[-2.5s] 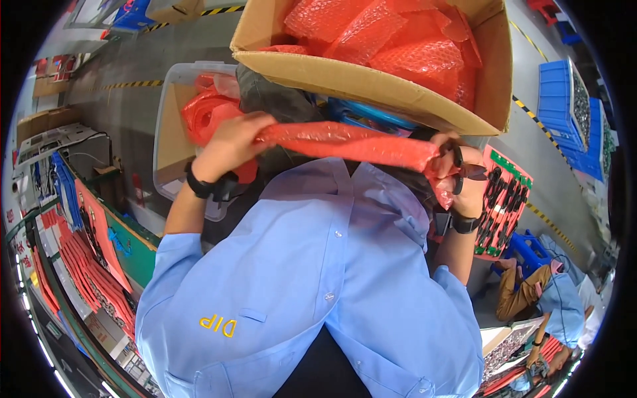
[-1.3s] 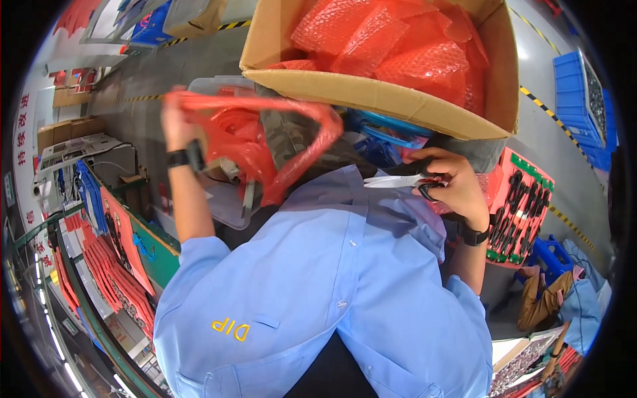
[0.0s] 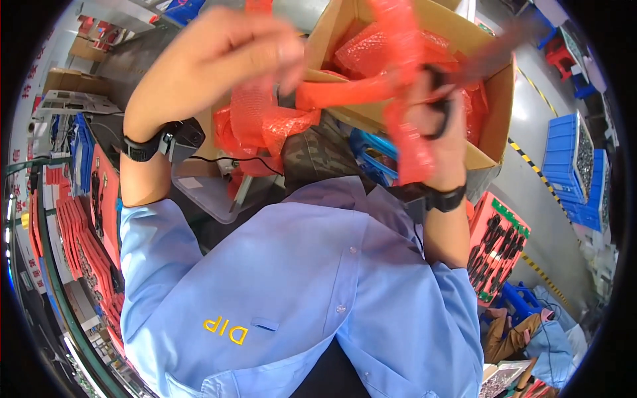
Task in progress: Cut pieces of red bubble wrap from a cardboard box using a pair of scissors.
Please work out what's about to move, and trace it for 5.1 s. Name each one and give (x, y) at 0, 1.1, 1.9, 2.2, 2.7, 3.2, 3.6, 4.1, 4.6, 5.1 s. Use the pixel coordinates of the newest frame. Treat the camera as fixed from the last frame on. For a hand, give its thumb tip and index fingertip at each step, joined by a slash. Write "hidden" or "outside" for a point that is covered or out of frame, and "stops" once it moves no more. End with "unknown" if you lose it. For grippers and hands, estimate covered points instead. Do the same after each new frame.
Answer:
black-handled scissors: (463, 78) (546, 93) (480, 102) (533, 87) (398, 53) (372, 164) (548, 187) (437, 171) (421, 182) (376, 194)
long red bubble wrap strip: (348, 92) (305, 25) (257, 101) (364, 92) (357, 115) (323, 109) (366, 134) (399, 149) (335, 135) (357, 192)
left hand: (294, 69)/(285, 79) (101, 86)/(101, 89) (77, 54)/(81, 37) (254, 133)/(276, 99) (327, 196)/(352, 176) (261, 120)/(290, 109) (136, 103)/(143, 105) (357, 152)/(380, 104) (267, 100)/(290, 83) (353, 196)/(365, 145)
right hand: (409, 101)/(408, 89) (525, 86)/(515, 73) (443, 122)/(445, 108) (507, 74)/(506, 66) (420, 80)/(415, 74) (400, 188)/(403, 180) (517, 186)/(522, 182) (441, 196)/(454, 178) (417, 198)/(423, 184) (393, 214)/(404, 198)

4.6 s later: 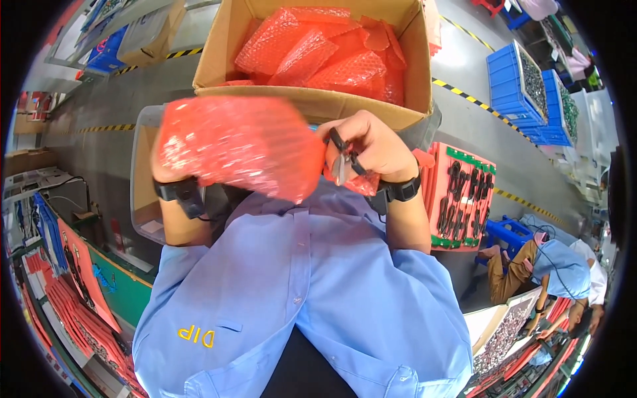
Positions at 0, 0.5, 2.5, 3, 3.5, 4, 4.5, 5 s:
black-handled scissors: (342, 159) (305, 185) (340, 140) (385, 110) (401, 108) (348, 116) (355, 77) (439, 14)
long red bubble wrap strip: (244, 144) (282, 191) (313, 165) (324, 126) (324, 125) (331, 154) (328, 124) (358, 95)
left hand: (177, 134)/(195, 108) (278, 197)/(275, 143) (311, 167)/(331, 153) (323, 147)/(318, 104) (311, 126)/(328, 124) (325, 161)/(338, 163) (299, 147)/(322, 169) (331, 145)/(329, 161)
right hand: (343, 176)/(346, 160) (328, 199)/(334, 180) (352, 150)/(343, 134) (357, 122)/(364, 110) (363, 119)/(374, 97) (355, 135)/(362, 124) (366, 96)/(361, 86) (425, 44)/(417, 17)

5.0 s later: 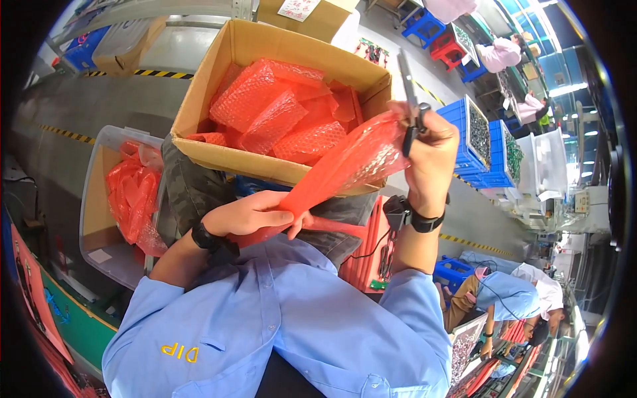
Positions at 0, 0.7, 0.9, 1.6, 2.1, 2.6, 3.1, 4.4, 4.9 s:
black-handled scissors: (412, 107) (467, 170) (405, 244) (355, 228) (372, 214) (379, 206) (382, 212) (376, 193) (360, 248)
long red bubble wrap strip: (328, 174) (322, 166) (321, 169) (323, 182) (340, 174) (342, 173) (340, 171) (334, 198) (356, 248)
short red bubble wrap piece: hidden hidden hidden hidden hidden hidden hidden (369, 139) (354, 134)
left hand: (299, 216)/(294, 227) (309, 195)/(318, 210) (308, 190)/(317, 204) (320, 194)/(320, 213) (340, 182)/(338, 201) (340, 180)/(340, 199) (338, 180)/(340, 198) (344, 189)/(341, 209) (363, 227)/(344, 239)
right hand: (393, 133)/(393, 109) (440, 187)/(438, 180) (395, 245)/(394, 237) (357, 259)/(358, 247) (375, 249)/(385, 243) (390, 235)/(404, 228) (393, 231)/(403, 231) (390, 229)/(391, 225) (345, 259)/(352, 242)

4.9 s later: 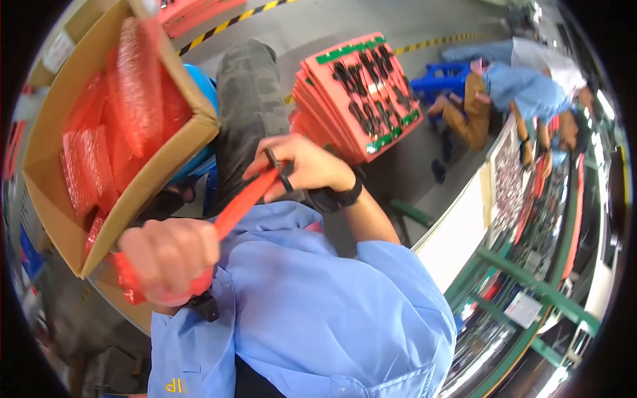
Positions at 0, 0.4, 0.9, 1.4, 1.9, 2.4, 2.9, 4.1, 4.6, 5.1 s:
black-handled scissors: (277, 169) (397, 84) (332, 86) (206, 221) (211, 203) (194, 188) (124, 76) (140, 226) (160, 220) (85, 153)
long red bubble wrap strip: (234, 214) (276, 111) (199, 225) (176, 258) (190, 259) (175, 264) (137, 222) (120, 251) (100, 251) (113, 229)
right hand: (268, 199)/(262, 172) (364, 89)/(361, 77) (326, 127)/(313, 114) (210, 269)/(183, 237) (198, 268)/(184, 251) (177, 260)/(163, 246) (122, 164)/(115, 154) (162, 243)/(161, 238) (173, 244)/(181, 229) (86, 238)/(85, 166)

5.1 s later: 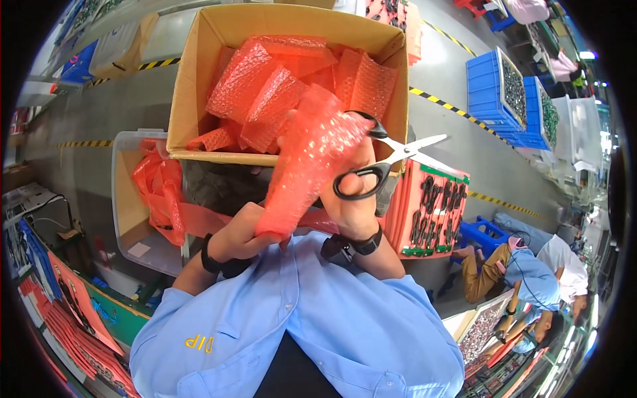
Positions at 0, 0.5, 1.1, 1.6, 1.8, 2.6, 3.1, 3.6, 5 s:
black-handled scissors: (398, 153) (405, 152) (393, 135) (382, 144) (440, 134) (487, 130) (350, 216) (345, 201) (336, 198)
long red bubble wrap strip: (299, 174) (312, 209) (295, 196) (303, 218) (314, 212) (296, 161) (306, 163) (304, 157) (295, 180)
left hand: (282, 239)/(282, 239) (288, 237)/(290, 227) (280, 224)/(277, 239) (294, 216)/(292, 236) (289, 230)/(291, 241) (274, 176)/(282, 193) (295, 165)/(293, 186) (298, 155)/(293, 177) (299, 167)/(295, 192)
right hand: (355, 188)/(344, 128) (375, 159)/(360, 125) (406, 162)/(337, 130) (388, 193)/(313, 150) (450, 168)/(377, 117) (458, 143)/(448, 136) (349, 251)/(351, 231) (354, 229)/(354, 226) (347, 235)/(353, 232)

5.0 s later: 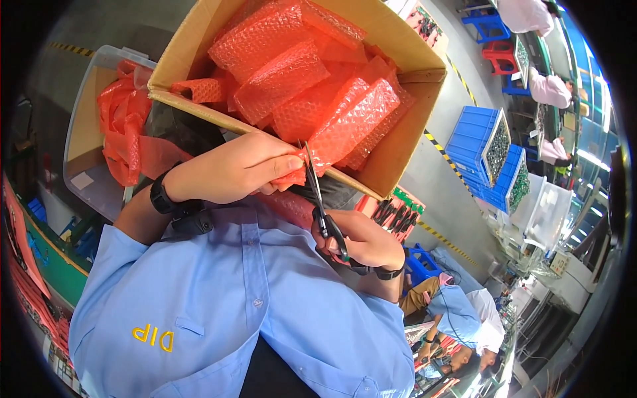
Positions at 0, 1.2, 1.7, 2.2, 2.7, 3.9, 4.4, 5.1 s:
black-handled scissors: (318, 202) (300, 212) (486, 246) (465, 153) (443, 211) (306, 214) (309, 207) (302, 209)
long red bubble wrap strip: (289, 174) (277, 219) (328, 230) (334, 176) (313, 146) (303, 146) (302, 144) (300, 158)
short red bubble wrap piece: (350, 121) (318, 106) stops
left hand: (300, 162)/(283, 185) (292, 237)/(314, 189) (268, 242)/(280, 230) (275, 186)/(263, 207) (273, 157)/(261, 186) (280, 155)/(272, 181) (279, 155)/(271, 181) (282, 163)/(265, 190)
right hand: (321, 246)/(323, 240) (303, 228)/(308, 214) (403, 241)/(423, 225) (433, 164)/(434, 155) (418, 243)/(409, 214) (298, 261)/(308, 237) (304, 240)/(311, 234) (299, 247)/(300, 237)

